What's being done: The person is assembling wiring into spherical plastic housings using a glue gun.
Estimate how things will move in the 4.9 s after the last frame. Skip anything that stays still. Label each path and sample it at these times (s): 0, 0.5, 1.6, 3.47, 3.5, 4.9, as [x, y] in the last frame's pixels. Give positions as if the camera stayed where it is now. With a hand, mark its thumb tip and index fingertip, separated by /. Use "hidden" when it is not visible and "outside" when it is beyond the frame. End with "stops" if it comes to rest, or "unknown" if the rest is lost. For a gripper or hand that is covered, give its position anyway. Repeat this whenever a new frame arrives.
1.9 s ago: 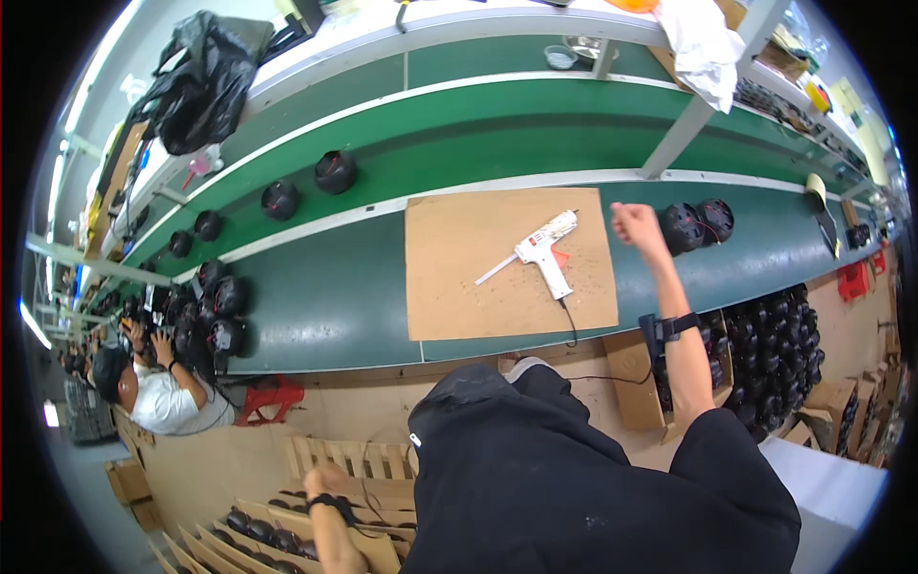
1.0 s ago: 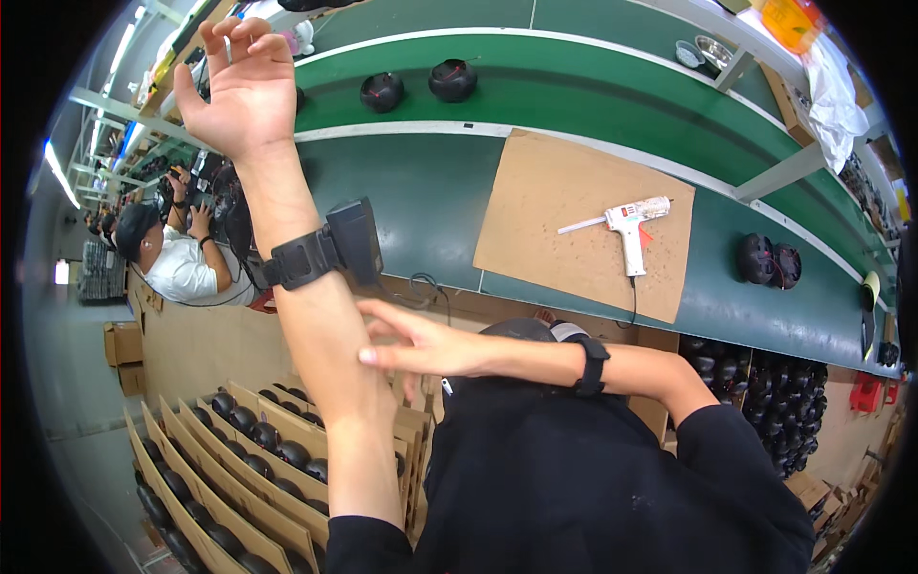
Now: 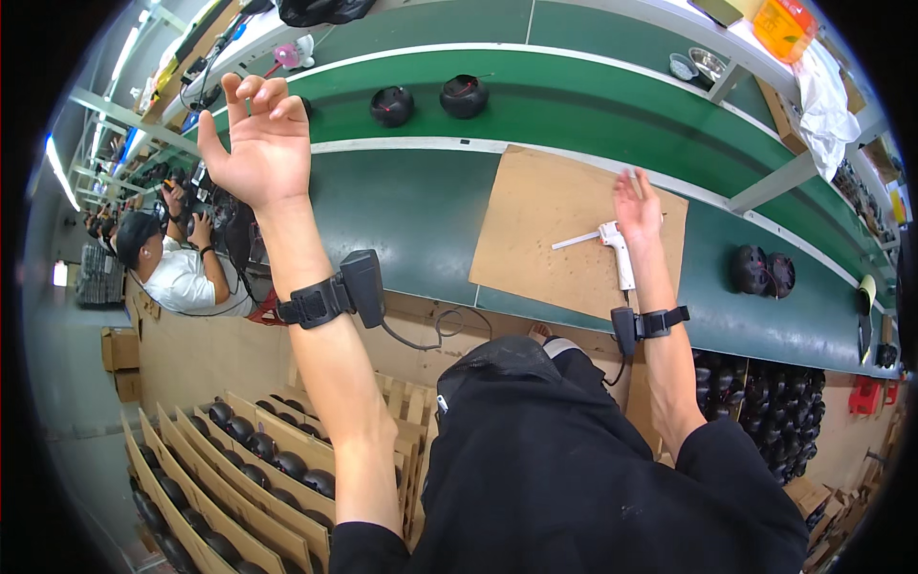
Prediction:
left hand: [199, 121]/[227, 81] [222, 78]/[261, 35] [552, 278]/[564, 251] [449, 262]/[451, 255] [446, 260]/[448, 253] [501, 252]/[498, 221]
right hand: [633, 172]/[625, 167] [425, 402]/[393, 371] [562, 232]/[509, 294] [561, 344]/[551, 324] [560, 346]/[549, 325] [529, 246]/[517, 250]

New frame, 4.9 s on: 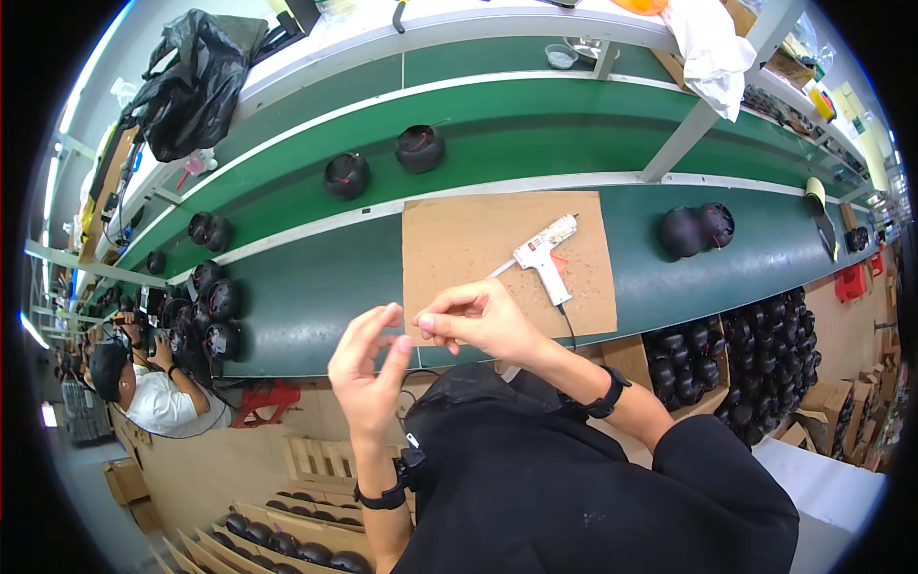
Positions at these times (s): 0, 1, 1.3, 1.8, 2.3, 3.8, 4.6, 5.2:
white hot glue gun: [542, 247] [542, 247] [542, 247] [542, 247] [542, 247] [542, 247] [617, 273] [604, 267]
black spherical housing with wires: [420, 148] [420, 148] [420, 148] [420, 148] [420, 148] [420, 148] [529, 98] [494, 274]
left hand: [402, 334]/[390, 307] [330, 334]/[346, 366] [346, 328]/[360, 339] [341, 343]/[366, 362] [336, 358]/[346, 369] [491, 245]/[490, 246] [496, 196]/[477, 151] [492, 284]/[489, 271]
right hand: [423, 321]/[416, 327] [549, 269]/[524, 262] [547, 281]/[525, 277] [531, 292]/[510, 293] [527, 301]/[507, 303] [517, 323]/[508, 303] [600, 298]/[602, 287] [614, 311]/[611, 301]

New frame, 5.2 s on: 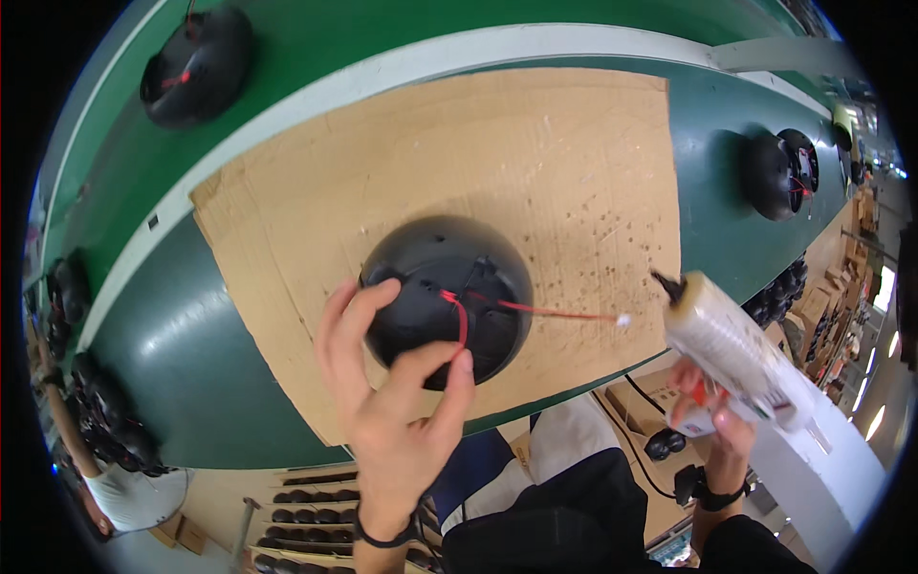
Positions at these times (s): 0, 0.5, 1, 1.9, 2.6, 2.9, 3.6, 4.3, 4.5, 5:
white hot glue gun: [734, 356] [567, 454] [550, 461] [601, 425] [602, 451] [567, 416] [577, 415] [600, 459] [684, 411] [671, 306]
black spherical housing with wires: [446, 301] [371, 335] [368, 333] [335, 342] [388, 344] [374, 314] [391, 303] [433, 306] [333, 344] [172, 393]
left hand: [452, 361]/[440, 343] [426, 315]/[413, 305] [427, 316]/[415, 307] [401, 344]/[393, 327] [475, 301]/[483, 282] [476, 271]/[476, 262] [401, 341]/[403, 321] [443, 395]/[390, 237] [382, 410]/[253, 320] [248, 274]/[112, 230]
right hand: [714, 421]/[703, 369] [598, 481]/[588, 438] [593, 483]/[600, 450] [616, 470]/[623, 438] [624, 465]/[628, 432] [605, 459]/[606, 419] [612, 462]/[617, 430] [638, 486]/[645, 444] [702, 464]/[692, 406] [660, 401]/[635, 328]

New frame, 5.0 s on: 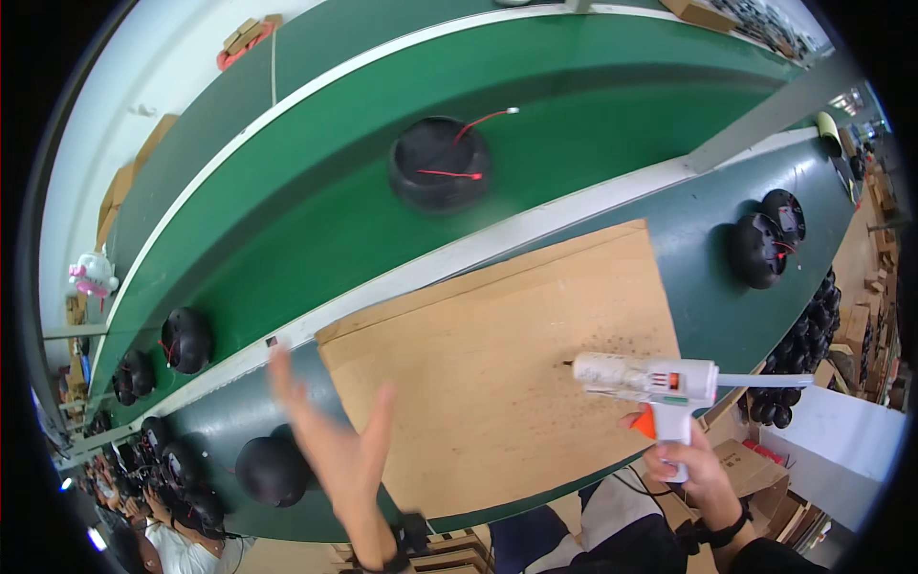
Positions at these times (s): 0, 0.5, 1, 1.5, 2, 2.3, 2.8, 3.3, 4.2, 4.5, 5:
white hot glue gun: [654, 385] [699, 408] [715, 468] [595, 522] [581, 523] [599, 522] [597, 519] [629, 515] [610, 513] [615, 520] [619, 504]
black spherical housing with wires: [439, 165] [482, 265] [495, 432] [487, 431] [481, 434] [473, 434] [464, 438] [490, 446] [483, 450] [482, 452] [488, 423]
left hand: [378, 389]/[271, 349] [514, 327]/[472, 257] [484, 477]/[471, 466] [466, 451]/[466, 441] [465, 452]/[465, 441] [461, 472]/[461, 461] [447, 507]/[448, 484] [514, 422]/[526, 415] [533, 420]/[530, 424] [530, 429]/[528, 433] [482, 444]/[489, 443]
right hand: [662, 451]/[643, 405] [687, 469]/[661, 438] [675, 524]/[656, 488] [600, 540]/[594, 512] [591, 544]/[586, 518] [599, 546]/[598, 518] [597, 544]/[595, 517] [628, 534]/[626, 507] [623, 536]/[617, 504] stops

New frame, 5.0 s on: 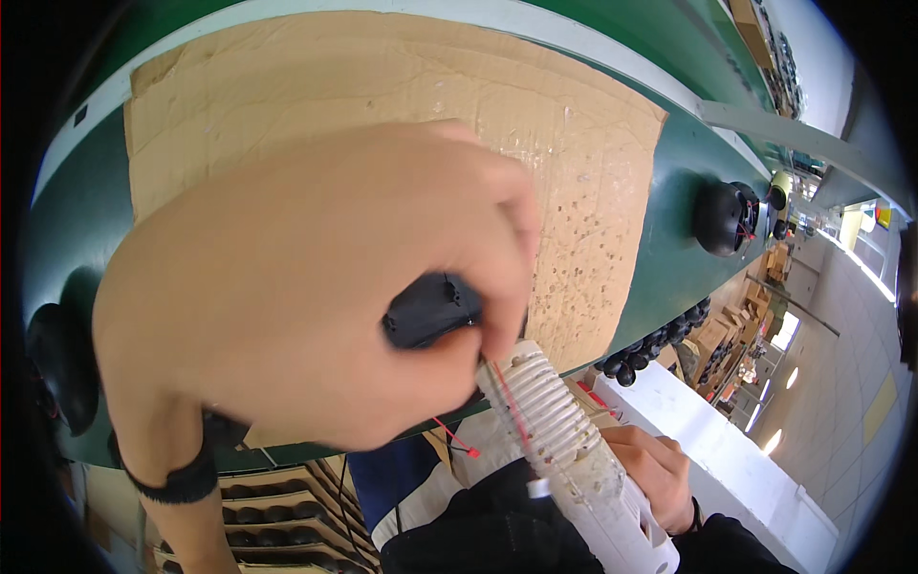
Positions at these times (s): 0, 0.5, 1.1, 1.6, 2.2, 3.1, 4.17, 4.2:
white hot glue gun: [581, 462] [573, 470] [577, 465] [595, 454] [732, 350] [466, 185] hidden hidden
black spherical housing with wires: [427, 316] [397, 326] [397, 326] [397, 326] [300, 435] hidden hidden hidden
left hand: [414, 368]/[435, 369] [424, 484]/[462, 451] [435, 504]/[456, 476] [433, 504]/[437, 472] [385, 466]/[218, 395] unknown
right hand: [583, 503]/[588, 461] [588, 497]/[588, 457] [593, 499]/[590, 461] [603, 493]/[600, 451] [710, 449]/[723, 381] [484, 262]/[502, 193] unknown

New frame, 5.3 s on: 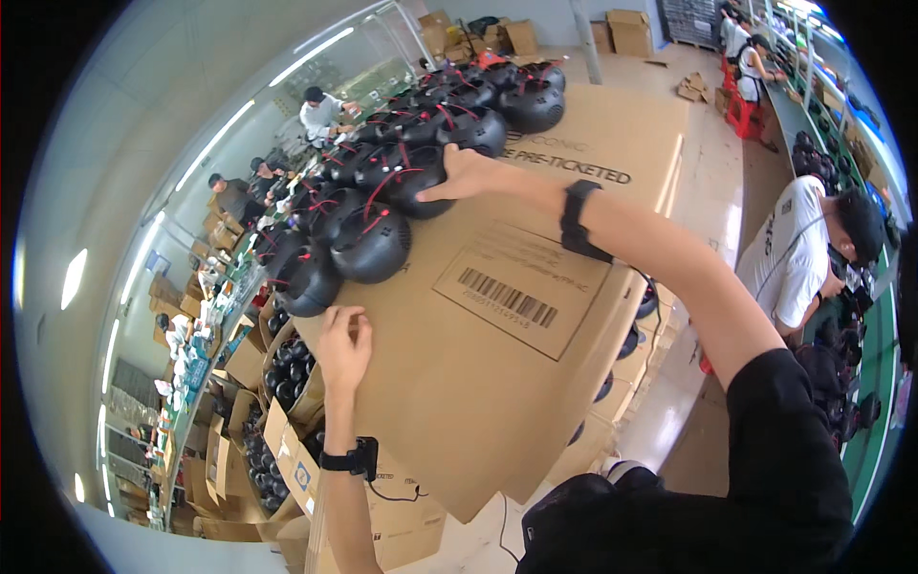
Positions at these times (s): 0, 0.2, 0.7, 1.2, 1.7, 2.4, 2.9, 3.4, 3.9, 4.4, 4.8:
left hand: [363, 320]/[361, 312] [356, 325]/[355, 318] [384, 361]/[380, 343] [600, 523]/[608, 523] outside unknown
right hand: [422, 201]/[454, 156] [428, 206]/[475, 204] [658, 501]/[655, 505] outside unknown

